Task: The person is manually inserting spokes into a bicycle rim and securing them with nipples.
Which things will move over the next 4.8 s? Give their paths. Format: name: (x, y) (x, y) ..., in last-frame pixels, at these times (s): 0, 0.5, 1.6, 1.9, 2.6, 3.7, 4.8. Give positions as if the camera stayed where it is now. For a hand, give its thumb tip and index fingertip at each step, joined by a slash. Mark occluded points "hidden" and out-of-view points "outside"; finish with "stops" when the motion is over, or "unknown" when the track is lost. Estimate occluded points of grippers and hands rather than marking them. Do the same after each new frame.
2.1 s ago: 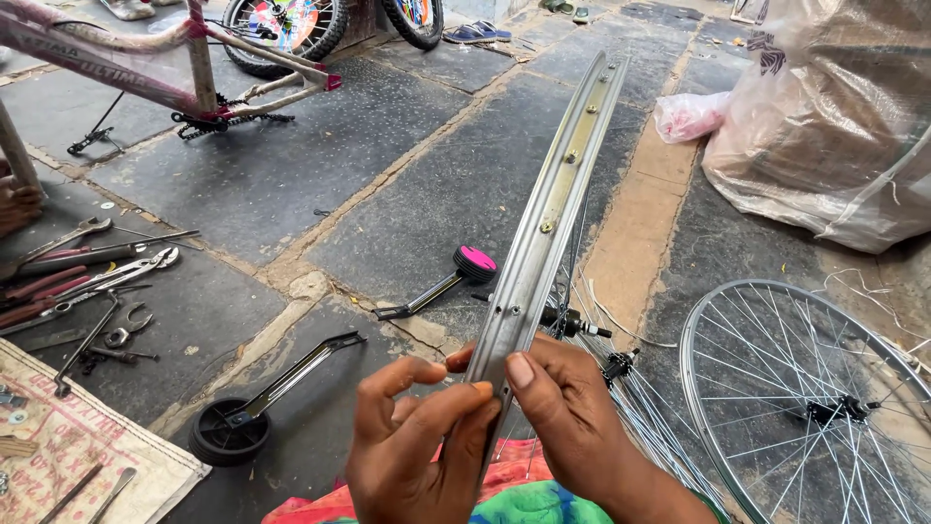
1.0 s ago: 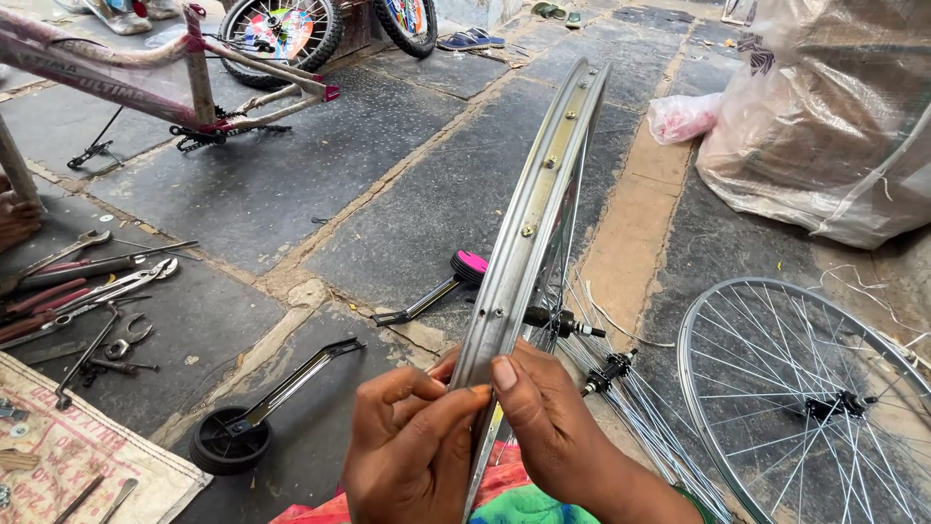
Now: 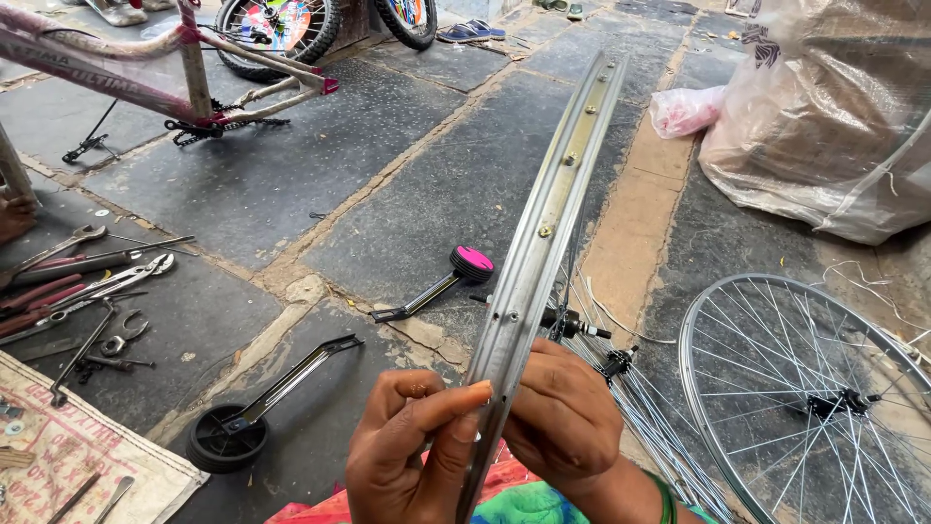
partly laced silver bicycle wheel: (534, 269) (524, 272) (509, 292) (504, 319) (509, 330) (508, 321) (511, 307)
left hand: (477, 417)/(476, 385) (470, 411)/(467, 382) (460, 423)/(468, 394) (463, 419)/(465, 389) (428, 505)/(460, 464) (481, 505)/(452, 436) (414, 425)/(433, 401)
right hand: (478, 397)/(493, 383) (483, 397)/(472, 370) (483, 409)/(499, 392) (560, 368)/(555, 313) (545, 179)/(537, 178) (541, 166)/(535, 168) (556, 430)/(529, 383)

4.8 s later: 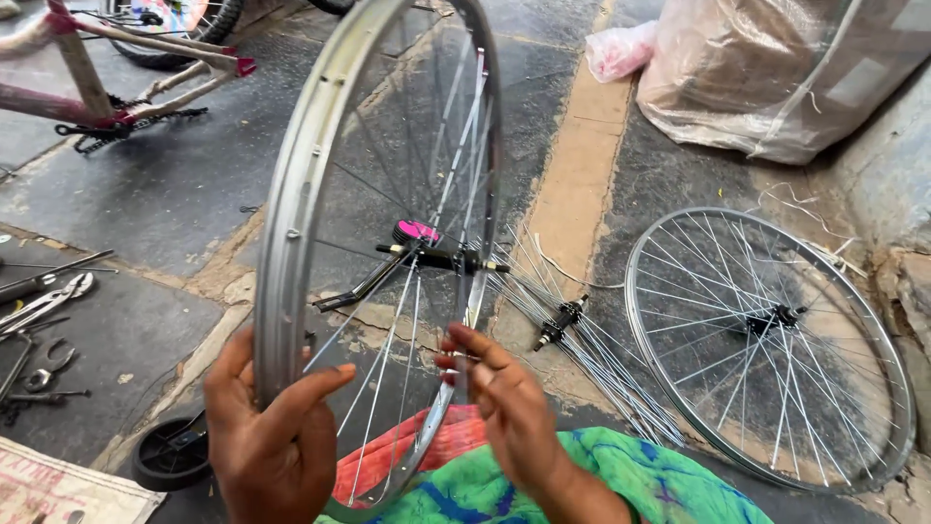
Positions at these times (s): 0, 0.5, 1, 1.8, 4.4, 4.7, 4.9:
left hand: (311, 386)/(322, 358) (366, 390)/(365, 360) (360, 381)/(351, 357) (362, 378)/(355, 351) (378, 398)/(399, 346) (389, 395)/(409, 347) (390, 400)/(409, 351)
right hand: (475, 373)/(451, 334) (408, 398)/(399, 319) (451, 372)/(463, 365) (442, 321)/(446, 290) unknown

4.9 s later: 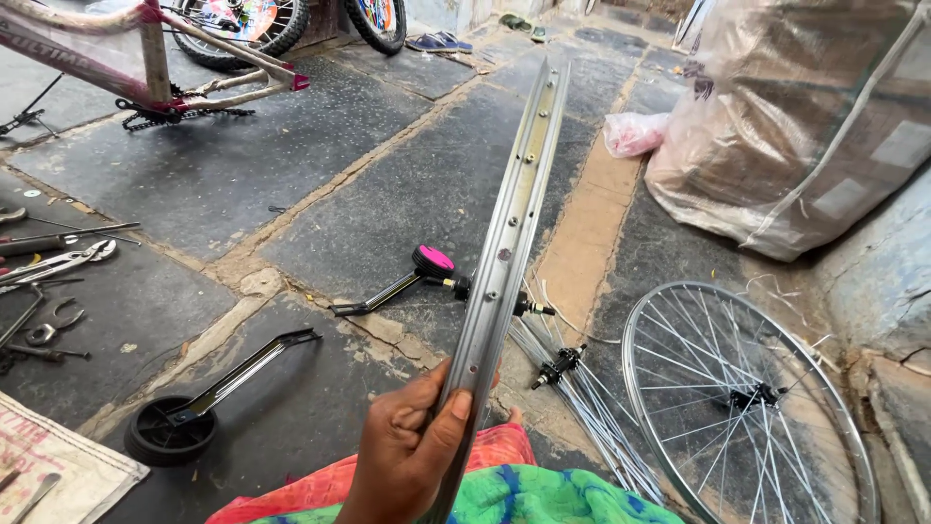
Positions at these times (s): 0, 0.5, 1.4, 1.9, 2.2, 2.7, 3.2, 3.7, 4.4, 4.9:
left hand: (464, 397)/(479, 359) (471, 407)/(481, 364) (470, 431)/(464, 435) (471, 437)/(463, 440) (471, 434)/(467, 416) (471, 432)/(470, 430) (477, 441)/(477, 384) (464, 433)/(461, 425) (470, 384)/(479, 379) (474, 382)/(452, 356)
right hand: (796, 495)/(788, 480) (526, 430)/(492, 410) (447, 418)/(466, 405) (439, 416)/(466, 414) (439, 424)/(460, 408) (446, 415)/(475, 413) (449, 411)/(474, 404) (434, 413)/(452, 388) (564, 355)/(548, 333) (484, 384)/(473, 360)

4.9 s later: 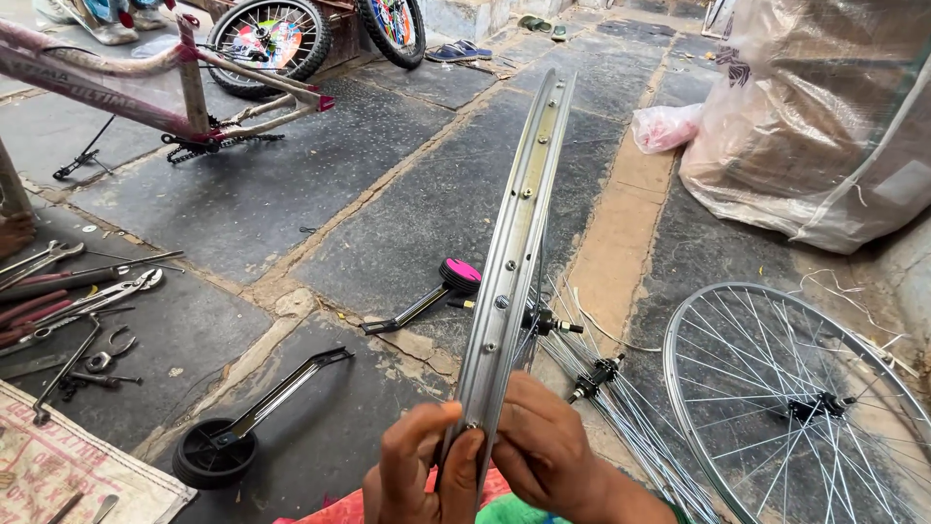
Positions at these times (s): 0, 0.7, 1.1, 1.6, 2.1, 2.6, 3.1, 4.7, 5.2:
partly laced silver bicycle wheel: (503, 291) (513, 287) (521, 287) (509, 292) (505, 309) (505, 309) (504, 316) (489, 341) (483, 346)
left hand: (474, 433)/(449, 402) (473, 432)/(476, 416) (470, 433)/(474, 423) (444, 456)/(412, 419) (449, 509)/(435, 449) (455, 509)/(444, 448) (460, 521)/(466, 475) (452, 472)/(471, 443) (458, 475)/(478, 456)
right hand: (486, 435)/(471, 408) (480, 427)/(470, 399) (483, 417)/(505, 408) (474, 423)/(477, 405) (481, 427)/(471, 383) (481, 403)/(494, 398) (489, 386)/(504, 371) unknown

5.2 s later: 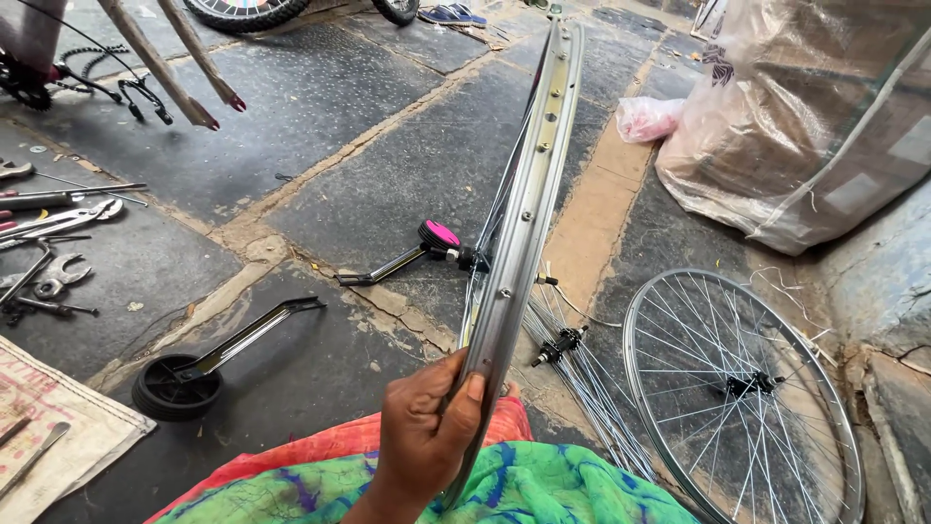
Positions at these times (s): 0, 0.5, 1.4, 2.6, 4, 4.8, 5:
partly laced silver bicycle wheel: (509, 262) (516, 261) (518, 254) (534, 252) (536, 219) (543, 217) (545, 220)
left hand: (479, 377)/(495, 364) (485, 380)/(505, 376) (494, 392)/(502, 385) (492, 409)/(493, 376) (494, 371)/(483, 361) (497, 372)/(487, 364) (499, 376)/(493, 363)

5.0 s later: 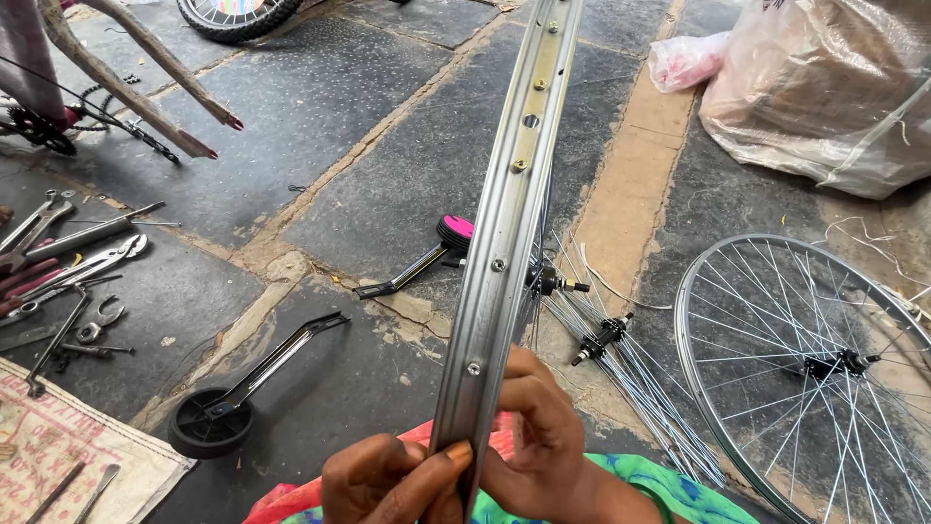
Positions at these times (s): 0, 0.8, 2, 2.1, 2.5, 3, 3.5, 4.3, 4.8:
partly laced silver bicycle wheel: (502, 262) (501, 268) (508, 267) (515, 268) (513, 267) (519, 266) (519, 267) (516, 275) (525, 304)
left hand: (464, 464)/(447, 458) (457, 461)/(431, 459) (413, 412)/(406, 398) (415, 415)/(408, 401) (416, 414)/(406, 403) (429, 418)/(422, 403) (422, 421)/(418, 405) (466, 472)/(390, 422) (470, 403)/(358, 298)
right hand: (463, 434)/(479, 413) (468, 435)/(472, 406) (438, 399)/(422, 371) (440, 395)/(429, 379) (430, 395)/(417, 383) (451, 399)/(441, 385) (457, 418)/(461, 363) (475, 362)/(481, 347) (508, 404)/(512, 375)

